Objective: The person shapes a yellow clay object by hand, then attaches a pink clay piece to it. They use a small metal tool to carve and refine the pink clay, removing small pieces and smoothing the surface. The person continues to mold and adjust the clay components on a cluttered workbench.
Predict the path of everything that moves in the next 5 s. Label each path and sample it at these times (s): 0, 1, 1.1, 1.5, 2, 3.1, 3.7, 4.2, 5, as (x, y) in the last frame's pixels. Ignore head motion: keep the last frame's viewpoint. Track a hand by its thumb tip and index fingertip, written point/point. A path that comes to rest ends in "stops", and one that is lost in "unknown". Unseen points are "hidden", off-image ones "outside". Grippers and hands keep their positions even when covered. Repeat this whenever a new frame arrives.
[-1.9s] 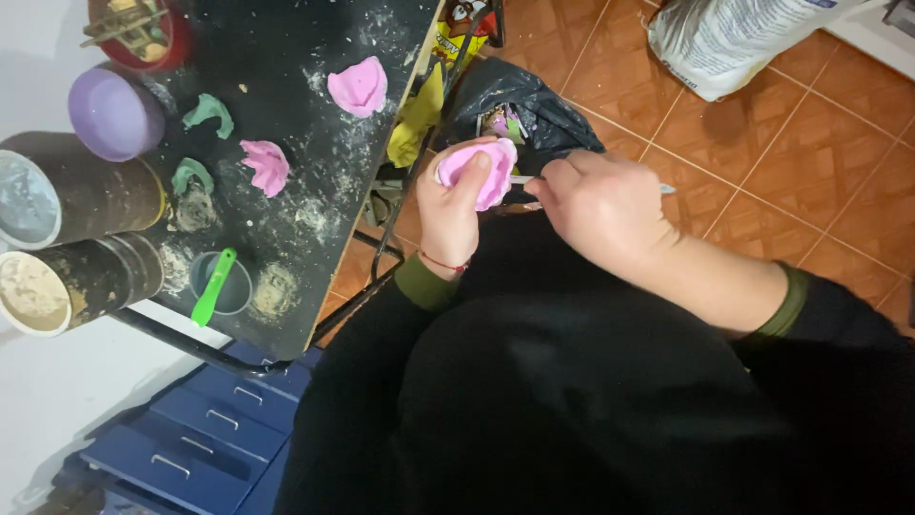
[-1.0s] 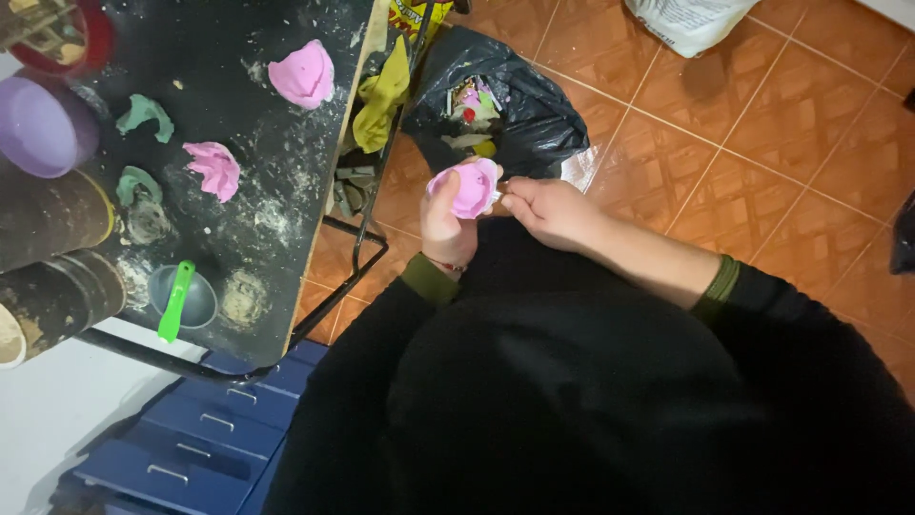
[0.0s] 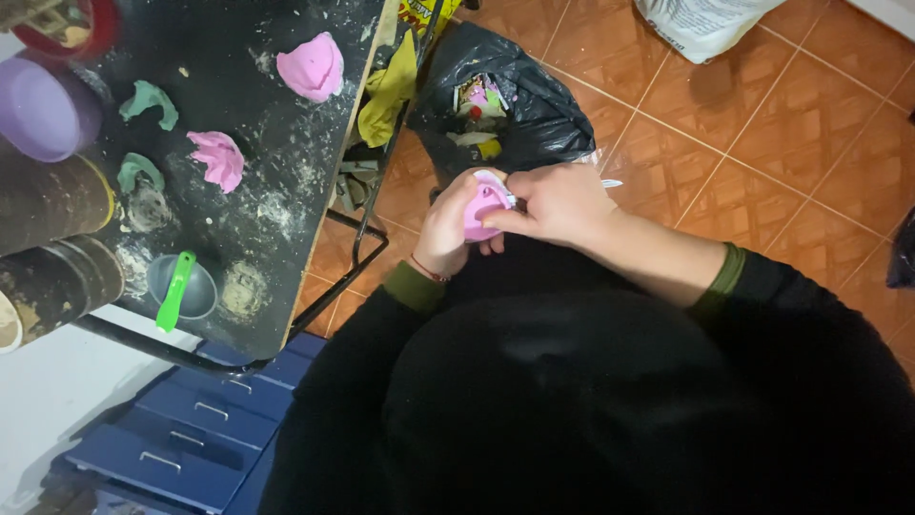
perforated metal dental tray with pink putty: (486, 206) (438, 186) (419, 182) (415, 167) (420, 157) (472, 154) (478, 117) (438, 99) (473, 117)
thin metal carving tool: (560, 187) (554, 191) (580, 182) (538, 142) (552, 102) (572, 143) (563, 133) (556, 126) (556, 124)
torn piece of pink putty: hidden (489, 214) (521, 186) (501, 130) hidden hidden hidden hidden hidden
left hand: (469, 178)/(505, 183) (419, 163)/(446, 160) (391, 154)/(420, 145) (381, 141)/(417, 123) (384, 131)/(435, 113) (460, 116)/(498, 131) (448, 102)/(484, 69) (396, 79)/(432, 47) (450, 81)/(480, 80)
right hand: (488, 228)/(515, 202) (488, 215)/(528, 202) (512, 195)/(547, 184) (514, 144)/(533, 126) (543, 104)/(541, 96) (501, 169)/(531, 170) (493, 148)/(519, 150) (513, 149)/(533, 124) (472, 165)/(519, 131)

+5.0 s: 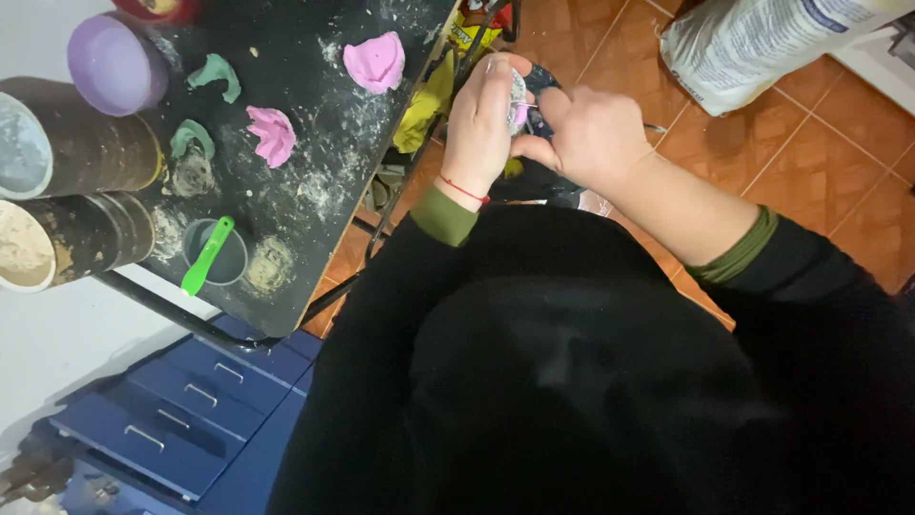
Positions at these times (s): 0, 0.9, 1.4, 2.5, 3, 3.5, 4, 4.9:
perforated metal dental tray with pink putty: (516, 103) (530, 106) (525, 93) (472, 69) (505, 75) (497, 79) (491, 69) (498, 76)
thin metal carving tool: (593, 117) (564, 71) (614, 59) (553, 112) (590, 80) (593, 82) (595, 73) hidden
left hand: (501, 65)/(526, 69) (523, 86)/(537, 51) (509, 74)/(524, 54) (454, 58)/(469, 35) (486, 74)/(495, 45) (472, 74)/(480, 48) (467, 64)/(479, 42) (456, 46)/(501, 56)
right hand: (509, 150)/(556, 123) (558, 85)/(587, 80) (536, 133)/(603, 74) (522, 141)/(562, 127) (499, 112)/(553, 72) (494, 107)/(548, 80) (491, 105)/(546, 74) (501, 110)/(546, 91)

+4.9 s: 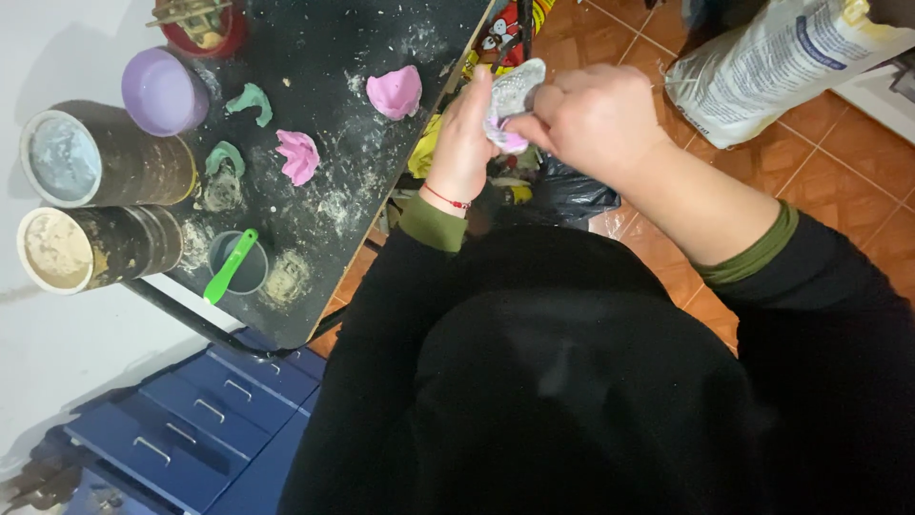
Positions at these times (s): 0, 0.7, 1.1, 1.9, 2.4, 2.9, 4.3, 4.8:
perforated metal dental tray with pink putty: (512, 100) (524, 88) (522, 67) (518, 69) (519, 82) (520, 86) (523, 60) (546, 80)
thin metal carving tool: hidden hidden (616, 103) (609, 98) hidden hidden (602, 67) (616, 89)
left hand: (474, 73)/(515, 83) (495, 53)/(531, 46) (496, 37)/(533, 34) (489, 32)/(544, 33) (494, 36)/(541, 50) (500, 42)/(550, 55) (503, 40)/(540, 19) (525, 68)/(549, 57)
right hand: (514, 130)/(556, 113) (553, 100)/(557, 97) (553, 106)/(553, 103) (545, 109)/(542, 97) (549, 85)/(547, 75) (546, 103)/(538, 83) (585, 77)/(596, 75) (547, 150)/(607, 89)

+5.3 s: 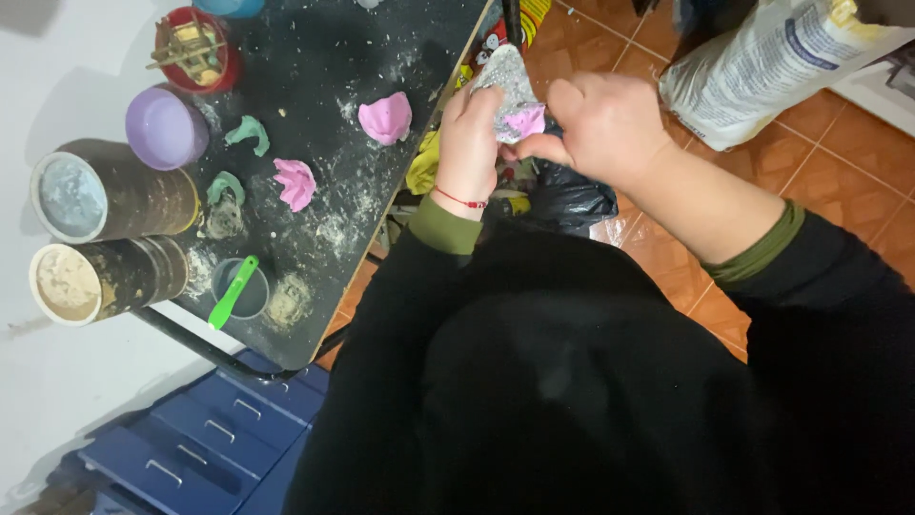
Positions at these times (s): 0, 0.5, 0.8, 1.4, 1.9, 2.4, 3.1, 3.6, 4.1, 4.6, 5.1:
perforated metal dental tray with pink putty: (512, 96) (501, 86) (489, 77) (510, 89) (515, 81) (511, 83) (530, 95) (538, 106) (526, 126) (521, 148) (505, 185)
thin metal carving tool: (579, 100) (577, 122) (588, 138) (594, 79) (596, 83) (610, 85) (572, 80) (594, 75) (576, 83) (556, 124) (549, 163)
left hand: (494, 87)/(515, 77) (484, 84)/(487, 70) (475, 77)/(485, 61) (499, 87)/(496, 68) (508, 84)/(496, 56) (500, 83)/(498, 61) (509, 103)/(510, 86) (506, 115)/(510, 71) (502, 127)/(510, 92) (488, 117)/(501, 121) (484, 205)/(477, 192)
right hand: (518, 154)/(573, 112) (503, 142)/(538, 137) (514, 159)/(556, 157) (515, 141)/(578, 91) (518, 126)/(573, 94) (524, 136)/(578, 94) (562, 85)/(570, 105) (570, 90)/(564, 98) (566, 97)/(553, 104) (536, 160)/(546, 169) (531, 172)/(527, 166)

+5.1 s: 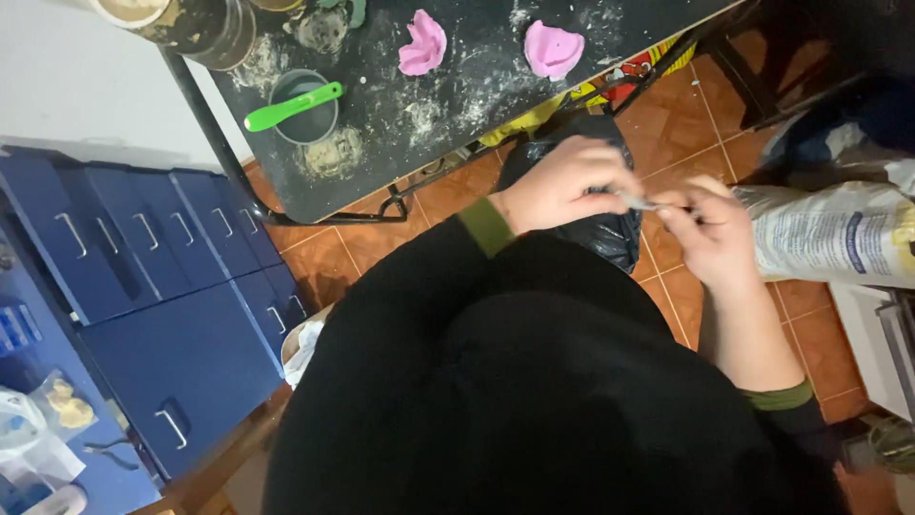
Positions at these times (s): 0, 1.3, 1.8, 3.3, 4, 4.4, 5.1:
perforated metal dental tray with pink putty: (633, 200) (371, 116) stops
perforated metal dental tray with pink putty: (553, 50) (544, 38) (600, 121) (659, 154) (658, 210) (649, 206) (618, 154)
thin metal carving tool: (686, 210) (587, 25) (683, 122) (657, 196) (715, 261) (710, 255) (695, 232)
left hand: (624, 206)/(627, 190) (443, 120)/(453, 92) (601, 111)/(631, 96) (644, 120)/(682, 126) (675, 164)/(711, 202) (665, 167)/(689, 198) (630, 120)/(653, 130)
right hand: (664, 206)/(663, 198) (566, 36)/(579, 55) (661, 140)/(666, 140) (653, 204)/(652, 212) (645, 216)/(677, 232) (633, 211)/(672, 229) (661, 203)/(674, 213)

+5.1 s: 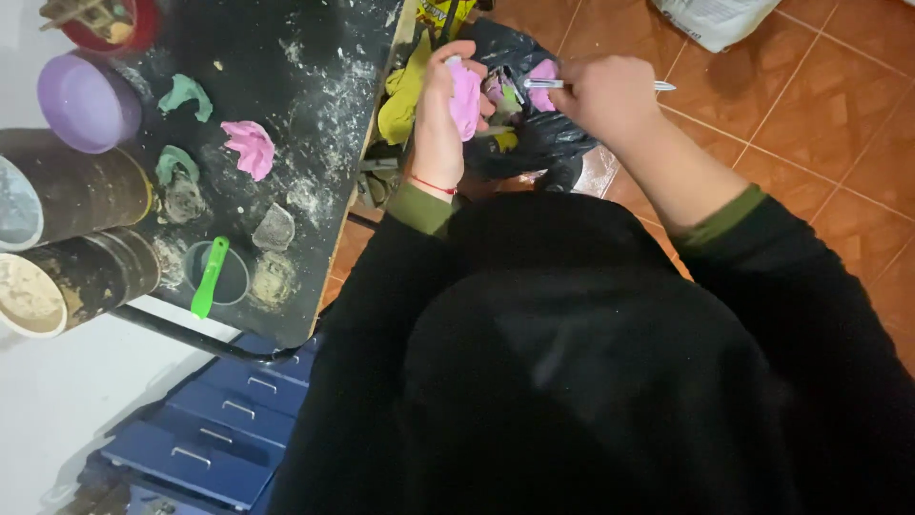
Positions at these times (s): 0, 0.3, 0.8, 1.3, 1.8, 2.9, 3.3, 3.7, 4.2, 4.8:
perforated metal dental tray with pink putty: (462, 97) (453, 104) (474, 107) (466, 100) (488, 108) (440, 78) (470, 85) (462, 91) (460, 94) (421, 71)
thin metal carving tool: (598, 84) (577, 87) (555, 74) (603, 94) (610, 89) (550, 81) (588, 77) (560, 110) (541, 119) (565, 101)
torn piece of pink putty: (542, 84) (523, 130) (523, 130) (523, 130) (523, 130) hidden hidden hidden hidden hidden
left hand: (441, 66)/(473, 49) (420, 72)/(464, 53) (427, 67)/(497, 60) (407, 52)/(494, 43) (458, 65)/(508, 65) (380, 60)/(447, 13) (436, 69)/(483, 22) (422, 73)/(478, 30) (401, 85)/(467, 37) (366, 81)/(401, 11)
right hand: (547, 88)/(567, 84) (554, 92)/(556, 84) (542, 81)/(560, 71) (542, 89)/(570, 91) (527, 111)/(552, 112) (515, 110)/(541, 90) (515, 85)/(535, 87) (490, 124)/(515, 124) (480, 132)/(508, 142) (500, 130)/(544, 114)

